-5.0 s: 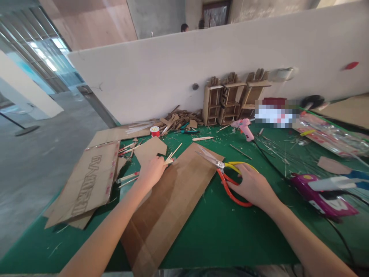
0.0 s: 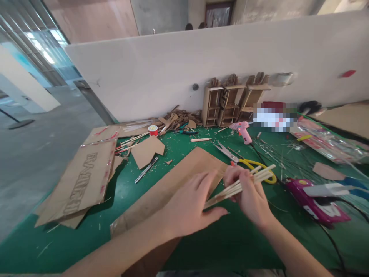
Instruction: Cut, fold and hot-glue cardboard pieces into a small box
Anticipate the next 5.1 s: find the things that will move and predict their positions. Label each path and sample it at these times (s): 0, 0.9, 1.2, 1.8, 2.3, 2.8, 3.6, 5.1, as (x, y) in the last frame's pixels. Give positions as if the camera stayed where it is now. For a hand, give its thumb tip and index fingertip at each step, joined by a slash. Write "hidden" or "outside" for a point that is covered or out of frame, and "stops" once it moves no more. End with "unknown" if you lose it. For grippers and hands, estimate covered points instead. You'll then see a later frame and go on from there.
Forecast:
long brown cardboard sheet: (164, 202) (164, 202) (164, 202) (164, 202) (164, 202) (164, 202) (163, 213) (152, 214)
bunch of wooden sticks: (239, 186) (201, 164) (201, 167) (185, 153) (184, 139) stops
single wooden stick: hidden hidden hidden (217, 167) (201, 164) (204, 172) (190, 184) (180, 168)
left hand: (224, 214)/(220, 176) (194, 181)/(193, 191) (196, 183)/(193, 190) (181, 168)/(184, 173) (178, 141)/(173, 144) (176, 135)/(177, 132) (174, 185)/(177, 186) (187, 182)/(188, 173)

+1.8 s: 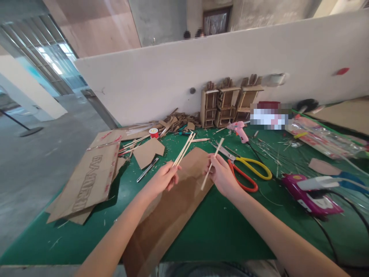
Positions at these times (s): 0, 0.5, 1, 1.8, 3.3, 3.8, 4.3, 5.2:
long brown cardboard sheet: (170, 208) (170, 208) (170, 208) (161, 205) (152, 206) (156, 205) (162, 193) (161, 191)
bunch of wooden sticks: (183, 152) (183, 140) stops
single wooden stick: (212, 164) (198, 162) (201, 169) (189, 182) (179, 166) (185, 164) (190, 161) (190, 160)
left hand: (179, 166)/(182, 171) (177, 142)/(173, 145) (175, 136)/(176, 133) (173, 183)/(176, 184) (186, 179)/(186, 171) (193, 174)/(194, 167) (197, 172)/(197, 163) (197, 171)/(197, 163)
right hand: (211, 155)/(209, 157) (203, 168)/(193, 160) (203, 170)/(195, 169) (204, 178)/(202, 176) (188, 173)/(186, 165) (195, 169)/(192, 164) (201, 167)/(197, 161) (201, 167)/(198, 160)

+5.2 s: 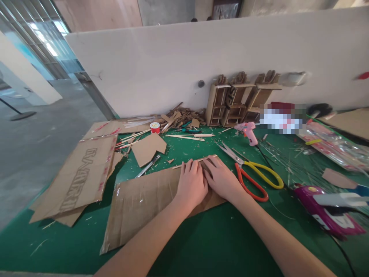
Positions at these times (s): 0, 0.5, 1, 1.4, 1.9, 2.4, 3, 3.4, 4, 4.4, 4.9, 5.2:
white marking pen: (204, 135) (204, 135) (202, 135) (184, 150) (175, 157) (173, 157) (173, 158) (173, 159) (173, 160) (172, 161) (177, 157) (198, 151)
left hand: (203, 175)/(203, 165) (203, 175)/(203, 167) (204, 174)/(202, 163) (203, 175)/(200, 167) (202, 179)/(200, 173) (201, 179)/(201, 173) (202, 179)/(202, 171) (203, 178)/(202, 172) (203, 178)/(200, 173) (203, 180)/(201, 174) (206, 179)/(202, 173) (200, 175)/(201, 168)
right hand: (206, 169)/(203, 161) (206, 167)/(202, 160) (210, 135)/(208, 135) (174, 154)/(177, 155) (170, 165)/(173, 168) (169, 164)/(174, 169) (169, 165)/(174, 170) (169, 165)/(175, 170) (172, 169)/(176, 173) (172, 171)/(177, 174) (171, 164)/(175, 168) (186, 148)/(186, 148)

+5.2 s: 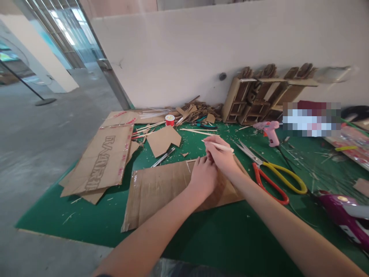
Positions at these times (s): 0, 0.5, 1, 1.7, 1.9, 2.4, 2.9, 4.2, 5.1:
long brown cardboard sheet: (183, 189) (183, 189) (183, 189) (183, 189) (183, 189) (189, 186) stops
single wooden stick: (206, 158) (218, 155) (222, 150) (207, 128) (203, 128) stops
white marking pen: (219, 146) (249, 149) (251, 142) (234, 147) (226, 149) (216, 143) (208, 138) stops
slim metal craft knife: (163, 158) (163, 158) (163, 158) (163, 158) (163, 158) (163, 158) (163, 158) (182, 146) hidden
left hand: (216, 171)/(216, 164) (209, 154)/(212, 154) (214, 147)/(213, 149) (201, 124)/(203, 126) (194, 126)/(197, 125) (175, 171)/(173, 160) (175, 169)/(173, 166) (187, 143)/(185, 144) (208, 148)/(210, 145)
right hand: (206, 142)/(205, 142) (252, 148)/(244, 143) (243, 150)/(246, 146) (237, 156)/(231, 152) (232, 155)/(226, 152) (223, 152)/(220, 145) (211, 143)/(210, 137) (227, 185)/(222, 171) (228, 184)/(222, 171)

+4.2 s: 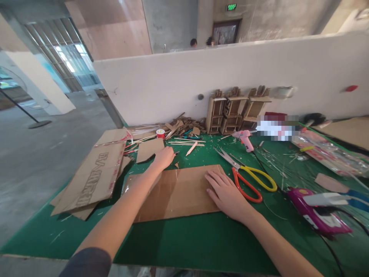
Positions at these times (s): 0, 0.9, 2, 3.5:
left hand: (175, 154)/(173, 155) (191, 157)/(193, 154) (174, 175)/(177, 173) (175, 176)/(177, 172)
right hand: (209, 189)/(205, 177) (209, 188)/(204, 177) (262, 168)/(258, 167) (215, 141)/(216, 141)

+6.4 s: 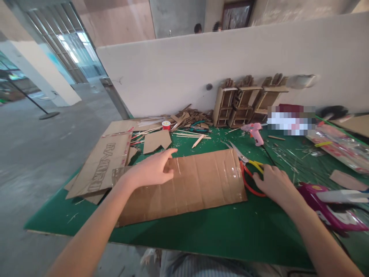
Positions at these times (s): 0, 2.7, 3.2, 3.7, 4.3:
long brown cardboard sheet: (182, 185) (169, 121) (191, 122) (195, 123) (196, 124)
scissors with red and yellow handles: hidden (236, 186) (231, 181) (226, 176) (225, 178)
left hand: (174, 171)/(176, 153) (139, 165)/(133, 157) (154, 165)/(149, 156) (154, 167)/(151, 158) (155, 168)/(151, 160)

